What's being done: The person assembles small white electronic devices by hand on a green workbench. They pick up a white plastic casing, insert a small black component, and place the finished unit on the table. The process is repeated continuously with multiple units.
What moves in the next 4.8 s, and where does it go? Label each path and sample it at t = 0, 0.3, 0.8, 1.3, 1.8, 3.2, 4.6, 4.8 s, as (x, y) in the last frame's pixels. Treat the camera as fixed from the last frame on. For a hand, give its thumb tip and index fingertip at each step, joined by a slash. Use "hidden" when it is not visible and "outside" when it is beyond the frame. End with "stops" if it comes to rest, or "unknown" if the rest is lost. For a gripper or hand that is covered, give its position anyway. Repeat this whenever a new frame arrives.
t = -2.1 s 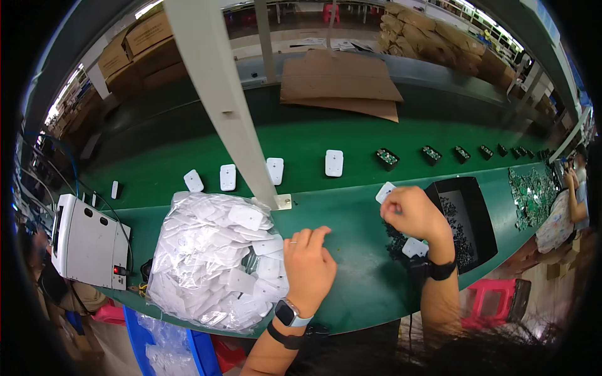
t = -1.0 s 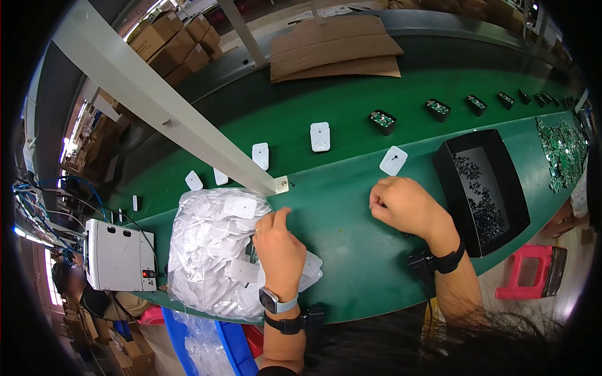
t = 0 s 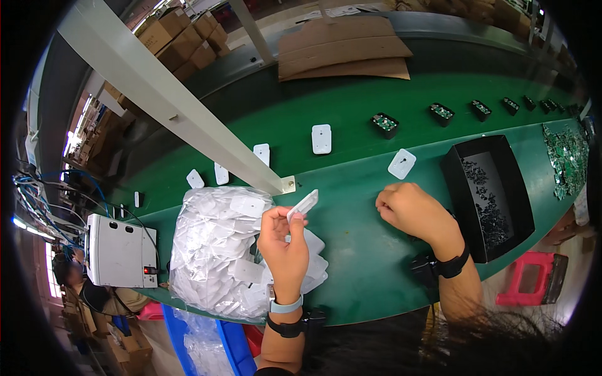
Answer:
white plastic cover: (303, 204) (332, 212) (339, 217) (343, 224) (319, 214) (341, 206) (347, 144) (329, 146)
black housing with circuit board: (384, 125) (384, 125) (384, 125) (384, 125) (361, 126) (352, 212) (362, 140) hidden
small black button piece: hidden (351, 217) (347, 215) (348, 228) (328, 207) hidden hidden hidden
left hand: (297, 214)/(293, 211) (328, 224)/(312, 199) (343, 233)/(334, 207) (344, 232)/(344, 215) (326, 212)/(333, 209) (339, 227)/(338, 206) (334, 229)/(318, 211) (319, 229)/(301, 213)
right hand: (384, 209)/(385, 207) (359, 223)/(360, 215) (355, 219)/(360, 213) (353, 230)/(351, 211) (366, 137)/(368, 121) (355, 212)/(355, 195) (365, 136)/(363, 124) (385, 140)/(372, 128)

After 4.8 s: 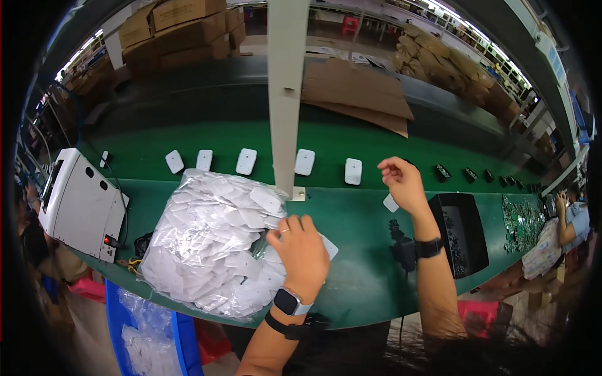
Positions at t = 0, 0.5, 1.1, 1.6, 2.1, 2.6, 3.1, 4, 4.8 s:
white plastic cover: (328, 247) (328, 247) (334, 246) (341, 255) (368, 251) (357, 234) (362, 239) (359, 240) (354, 241)
left hand: (317, 239)/(306, 221) (317, 239)/(312, 225) (330, 253)/(337, 233) (329, 251)/(340, 250) (350, 256)/(348, 264) (355, 249)/(347, 221) (356, 240)/(353, 218) (348, 238)/(354, 225) (353, 247)/(358, 238)
right hand: (386, 179)/(380, 166) (397, 243)/(394, 240) (392, 249)/(393, 248) (391, 252)/(392, 251) (371, 250)/(372, 248) (361, 246)/(363, 241) (364, 238)/(370, 233) (364, 241)/(372, 236) (360, 243)/(359, 235)

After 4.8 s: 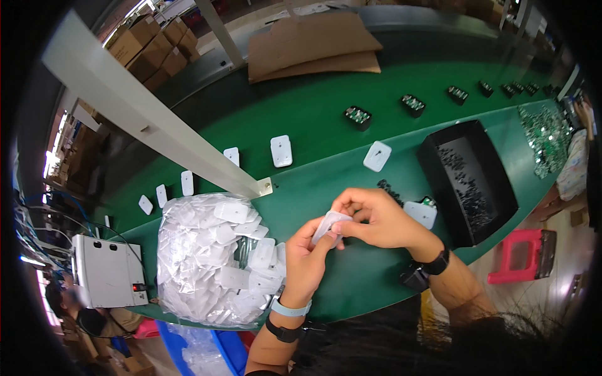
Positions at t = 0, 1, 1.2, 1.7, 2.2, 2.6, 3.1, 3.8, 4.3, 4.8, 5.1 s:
white plastic cover: (330, 227) (285, 221) (290, 215) (308, 213) (318, 210) (306, 210) (308, 138) stops
black housing with circuit board: (357, 118) (318, 179) (327, 213) (328, 214) (331, 214) (327, 206) (328, 127) hidden hidden hidden hidden
left hand: (334, 231)/(339, 217) (287, 207)/(303, 195) (285, 210)/(298, 193) (303, 218)/(307, 198) (317, 221)/(318, 202) (325, 224)/(312, 203) (307, 229)/(291, 209) (277, 234)/(276, 213) (297, 219)/(295, 213) (284, 214)/(297, 217) (287, 212)/(299, 217)
right hand: (335, 228)/(333, 217) (332, 181)/(336, 157) (340, 215)/(335, 189) (330, 214)/(328, 191) (328, 213)/(332, 193) (330, 208)/(327, 190) (324, 132)/(320, 121) (391, 186)/(389, 185) (396, 197)/(396, 196) (403, 204)/(400, 203) (398, 215)/(397, 214)

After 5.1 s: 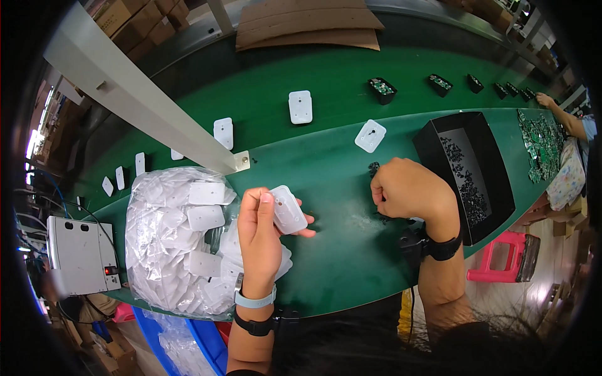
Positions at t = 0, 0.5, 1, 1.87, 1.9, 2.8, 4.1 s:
white plastic cover: (287, 210) (296, 213) (297, 215) (311, 202) (311, 202) (312, 212) (289, 215)
black housing with circuit board: (382, 90) (382, 90) (382, 90) (382, 90) (382, 90) (382, 90) (347, 90)
small black button piece: hidden hidden hidden (315, 197) (315, 197) (317, 208) (302, 206)
left hand: (265, 192)/(278, 198) (280, 194)/(291, 199) (284, 196)/(293, 199) (318, 216)/(311, 181) (318, 216)/(311, 181) (311, 216)/(319, 202) (294, 207)/(300, 204)
right hand: (389, 203)/(388, 202) (386, 201)/(386, 198) (388, 209)/(388, 206) (326, 199)/(333, 193) (325, 199)/(333, 193) (325, 209)/(318, 193) (348, 97)/(354, 83)

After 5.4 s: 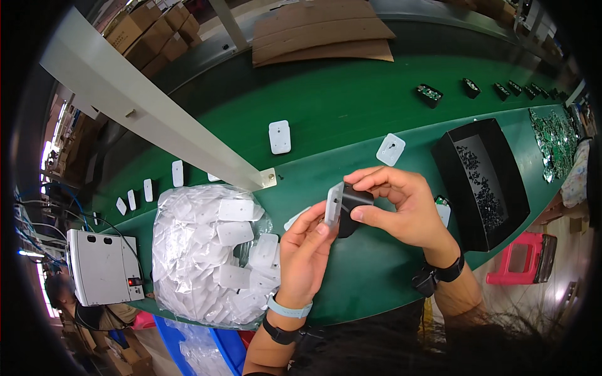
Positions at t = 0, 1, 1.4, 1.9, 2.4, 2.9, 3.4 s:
white plastic cover: (333, 207) (307, 145) (290, 136) stops
white plastic cover: (295, 219) (295, 219) (306, 221) (300, 209) (318, 213) (339, 218) (342, 218)
black housing with circuit board: (354, 209) (333, 138) hidden hidden hidden hidden hidden
left hand: (323, 226)/(327, 200) (320, 218)/(299, 200) (323, 224)/(298, 217) (300, 219)/(295, 212) (317, 221)/(312, 214) (340, 224)/(337, 207) (349, 236)/(342, 206)
right hand: (356, 213)/(356, 191) (331, 136)/(331, 123) (350, 107)/(354, 91) (416, 207)/(415, 208) (410, 212)/(412, 208) (375, 216)/(377, 210) (356, 215)/(362, 210)

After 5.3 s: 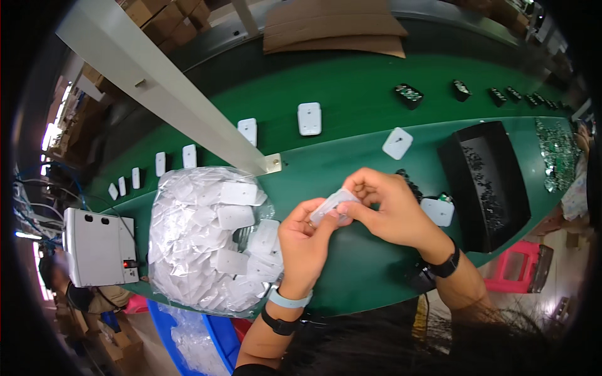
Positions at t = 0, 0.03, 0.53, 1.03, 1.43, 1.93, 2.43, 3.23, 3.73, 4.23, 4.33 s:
white plastic cover: (334, 207) (333, 208) (331, 192) (326, 202) (326, 199) (333, 203) (338, 203) (340, 188) (348, 113) (335, 115) (335, 115)
black housing with circuit board: (407, 95) (407, 95) (403, 94) (369, 186) (353, 223) (350, 210) (358, 206) (355, 189) (358, 103) hidden hidden
small black button piece: (335, 208) (335, 208) (332, 189) (328, 200) (327, 196) (339, 197) hidden hidden hidden hidden hidden
left hand: (334, 211)/(333, 201) (333, 211)/(334, 202) (329, 195)/(331, 184) (317, 202)/(319, 180) (301, 197)/(321, 183) (319, 211)/(329, 192) (333, 223)/(336, 202) (347, 210)/(321, 188) (340, 209)/(334, 199) (292, 231)/(286, 206) (288, 231)/(289, 204)
right hand: (342, 208)/(345, 192) (341, 208)/(343, 192) (403, 100)/(402, 87) (379, 196)/(380, 157) (358, 227)/(359, 193) (353, 219)/(360, 193) (353, 223)/(356, 190) (341, 193)/(349, 165) (351, 116)/(346, 99) (409, 168)/(403, 165) (414, 175)/(412, 175)

